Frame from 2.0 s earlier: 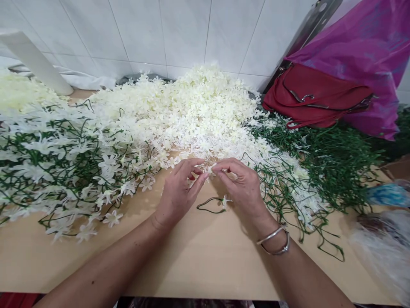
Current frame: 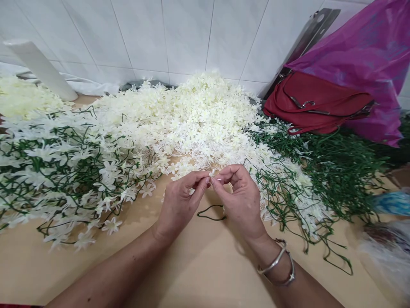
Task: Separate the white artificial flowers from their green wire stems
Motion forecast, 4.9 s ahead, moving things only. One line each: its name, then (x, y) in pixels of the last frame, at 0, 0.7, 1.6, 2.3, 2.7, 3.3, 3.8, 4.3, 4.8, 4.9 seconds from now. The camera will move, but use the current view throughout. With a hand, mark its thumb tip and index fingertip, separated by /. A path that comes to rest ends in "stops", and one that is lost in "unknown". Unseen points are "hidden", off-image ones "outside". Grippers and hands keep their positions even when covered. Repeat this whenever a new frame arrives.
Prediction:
green wire stem: (209, 213) (209, 213) (209, 213) (225, 224) (224, 223) (203, 195) (204, 200) (202, 203) stops
white artificial flower: (227, 209) (227, 209) (227, 209) (233, 214) (236, 228) (221, 199) (218, 205) (215, 205) (213, 208) (213, 209)
white artificial flower: (212, 175) (213, 173) (242, 165) (230, 170) (223, 176) (221, 183) (217, 188) (213, 186) stops
left hand: (207, 180)/(211, 177) (211, 177)/(212, 174) (225, 209)/(221, 208) (224, 224)/(219, 221) (223, 207)/(226, 213) (210, 180)/(211, 178) (212, 186)/(211, 187) (211, 187)/(209, 191) stops
right hand: (213, 179)/(219, 175) (214, 177)/(224, 175) (241, 160)/(247, 163) (229, 167)/(235, 168) (220, 175)/(225, 176) (220, 183)/(219, 182) (215, 188)/(218, 188) (211, 189)/(216, 192) (209, 188)/(214, 191) (208, 188)/(213, 190)

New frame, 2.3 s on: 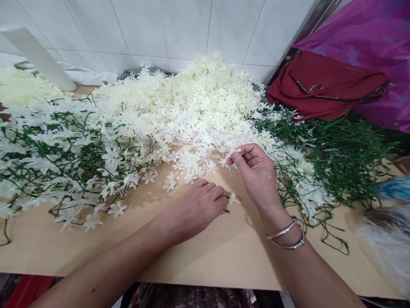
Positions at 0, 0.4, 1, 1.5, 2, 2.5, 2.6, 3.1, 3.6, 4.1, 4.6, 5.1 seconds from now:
green wire stem: (225, 208) (224, 205) (204, 180) (204, 185) (203, 188) (203, 190) (203, 190) (205, 183) (204, 187) hidden hidden hidden
white artificial flower: (233, 199) (235, 209) (222, 183) (218, 189) (216, 190) (214, 192) (214, 193) (217, 183) (216, 187) hidden hidden hidden
white artificial flower: (231, 156) (223, 161) (222, 168) (217, 172) (214, 172) (212, 172) (212, 172) (213, 168) (210, 171) hidden hidden hidden
left hand: (224, 208)/(219, 205) (223, 190)/(226, 195) (210, 164)/(211, 164) (213, 171)/(212, 173) (211, 172)/(210, 176) (210, 173)/(209, 178) (210, 173)/(209, 179) (208, 168)/(207, 173) (208, 171)/(208, 176) (177, 142)/(182, 138) (183, 153)/(196, 139) (201, 168)/(202, 158)
right hand: (230, 152)/(236, 154) (221, 160)/(226, 162) (220, 167)/(219, 167) (216, 172)/(219, 173) (211, 173)/(216, 177) (209, 172)/(215, 176) (208, 172)/(214, 176) (215, 165)/(214, 163) (208, 169)/(212, 173) (219, 158)/(216, 165) (217, 159)/(219, 163) (212, 167)/(209, 163)

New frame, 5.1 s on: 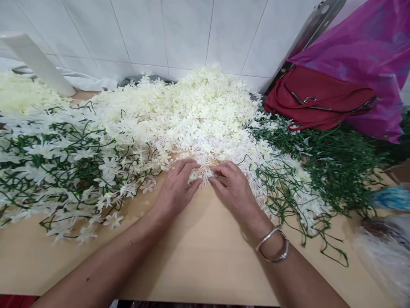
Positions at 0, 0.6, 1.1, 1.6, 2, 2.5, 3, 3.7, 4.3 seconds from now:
white artificial flower: (195, 175) (199, 168) (203, 171) (197, 165) (199, 164) (206, 173) (211, 173) (213, 175) (215, 178)
left hand: (200, 177)/(201, 167) (198, 170)/(203, 163) (200, 172)/(202, 171) (195, 165)/(194, 165) (198, 164)/(196, 167) (205, 169)/(206, 171) (211, 176)/(212, 170) (208, 181)/(204, 173) (193, 161)/(191, 154)
right hand: (211, 176)/(208, 172) (222, 166)/(219, 163) (217, 172)/(215, 172) (224, 166)/(219, 163) (218, 170)/(216, 169) (213, 174)/(209, 177) (214, 173)/(212, 177) (212, 175)/(215, 175) (213, 178)/(218, 180)

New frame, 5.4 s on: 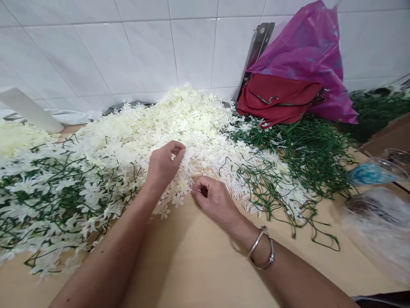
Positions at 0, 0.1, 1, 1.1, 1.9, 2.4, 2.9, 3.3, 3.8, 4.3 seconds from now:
white artificial flower: (193, 188) (192, 189) (194, 190) (193, 186) (188, 180) (191, 181) (191, 181) (192, 181) (201, 177) (217, 165)
left hand: (183, 151)/(184, 150) (173, 149)/(177, 146) (191, 159)/(192, 160) (188, 163)/(188, 163) (185, 178)/(187, 175) (188, 181)/(187, 175) (188, 185)/(188, 173) (188, 186)/(190, 173) (182, 174)/(180, 167) (177, 172)/(175, 170)
right hand: (197, 192)/(194, 196) (197, 192)/(194, 196) (195, 190)/(195, 195) (196, 186)/(196, 192) (195, 181)/(188, 179) (198, 176)/(192, 176) (188, 185)/(189, 180) (192, 183)/(193, 181) (196, 178)/(195, 176) (212, 166)/(217, 160)

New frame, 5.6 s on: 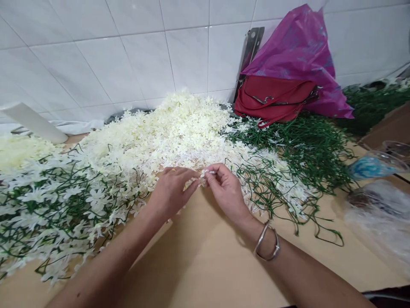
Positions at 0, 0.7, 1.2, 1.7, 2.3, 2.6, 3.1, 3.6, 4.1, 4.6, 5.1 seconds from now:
white artificial flower: (206, 173) (199, 184) (207, 171) (195, 184) (191, 191) (189, 195) (187, 197) (187, 200) (187, 201) (186, 203) (189, 198)
green wire stem: hidden (234, 162) (169, 170) (180, 203) (167, 217) (170, 221) (172, 226) (174, 230) (178, 229) stops
left hand: (199, 180)/(201, 178) (226, 160)/(228, 163) (170, 172)/(168, 171) (178, 196)/(182, 194) (174, 192)/(177, 197) (177, 194)/(179, 201) (182, 200)/(182, 202) (186, 204)/(185, 207) (186, 205)/(186, 205) (186, 205)/(186, 207) (184, 204)/(185, 204)
right hand: (206, 173)/(206, 174) (199, 185)/(198, 190) (206, 167)/(208, 169) (194, 182)/(194, 184) (189, 189)/(190, 190) (186, 193)/(187, 193) (184, 198)/(187, 196) (182, 202)/(188, 201) (181, 202)/(188, 201) (180, 203)/(188, 205) (187, 200)/(190, 197)

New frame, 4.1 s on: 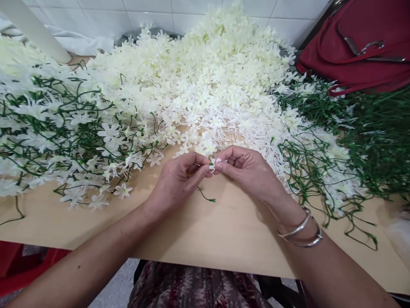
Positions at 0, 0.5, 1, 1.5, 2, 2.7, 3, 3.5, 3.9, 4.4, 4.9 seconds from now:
white artificial flower: (214, 163) (211, 165) (218, 161) (214, 164) (219, 160) (225, 204) (221, 186) (215, 162) stops
green wire stem: (201, 190) (199, 189) (200, 190) (199, 192) (201, 188) (201, 226) (194, 176) stops
white artificial flower: hidden hidden hidden hidden hidden hidden hidden (217, 150) (203, 137) (205, 137) (213, 140)
left hand: (211, 167)/(210, 167) (210, 167)/(209, 170) (210, 166)/(210, 166) (209, 168)/(209, 169) (210, 162)/(210, 164) (216, 198)/(222, 202) (207, 149)/(209, 150) (215, 152)/(215, 152) (202, 137)/(196, 138) (207, 136)/(199, 140) (216, 139)/(210, 145)
right hand: (212, 163)/(216, 164) (210, 163)/(216, 168) (218, 162)/(219, 160) (213, 163)/(216, 166) (220, 160)/(223, 158) (234, 145)/(230, 141) (246, 139)/(245, 141) (221, 150)/(219, 151) (231, 139)/(227, 134) (229, 128)/(230, 127) (222, 141)/(219, 144)

